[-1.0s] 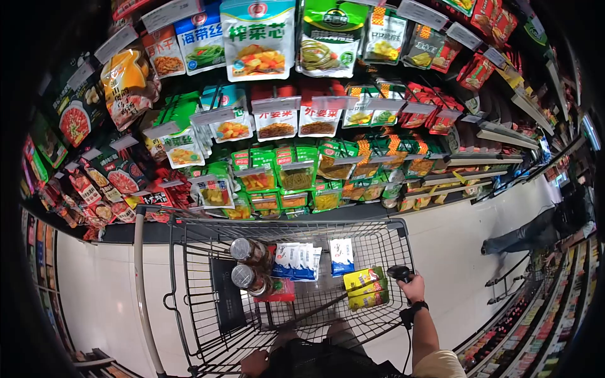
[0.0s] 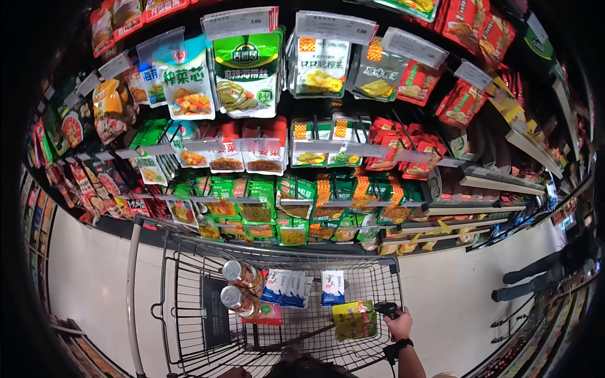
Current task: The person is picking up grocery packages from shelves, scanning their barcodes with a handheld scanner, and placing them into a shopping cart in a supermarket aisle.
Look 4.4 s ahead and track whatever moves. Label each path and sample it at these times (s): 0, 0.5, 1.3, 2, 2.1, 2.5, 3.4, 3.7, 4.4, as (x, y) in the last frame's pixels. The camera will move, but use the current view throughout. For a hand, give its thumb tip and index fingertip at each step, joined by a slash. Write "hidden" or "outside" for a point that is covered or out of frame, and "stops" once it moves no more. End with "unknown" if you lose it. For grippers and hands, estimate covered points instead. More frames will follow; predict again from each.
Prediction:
metal wire shopping cart: (282, 304) (331, 302) (404, 302) (446, 299) (454, 297) (459, 302) stops
black handheld barcode scanner: (387, 309) (411, 298) (443, 287) (457, 282) (459, 281) stops
left hand: (247, 372)/(245, 372) (285, 374)/(278, 374) (340, 366)/(333, 369) (398, 357)/(390, 353) (463, 357)/(452, 350) (501, 374)/(497, 366) outside (472, 377)/(466, 377) outside
right hand: (386, 314)/(395, 311) (410, 303)/(418, 299) (442, 292)/(447, 290) (457, 286)/(461, 285) (459, 286)/(464, 284) stops

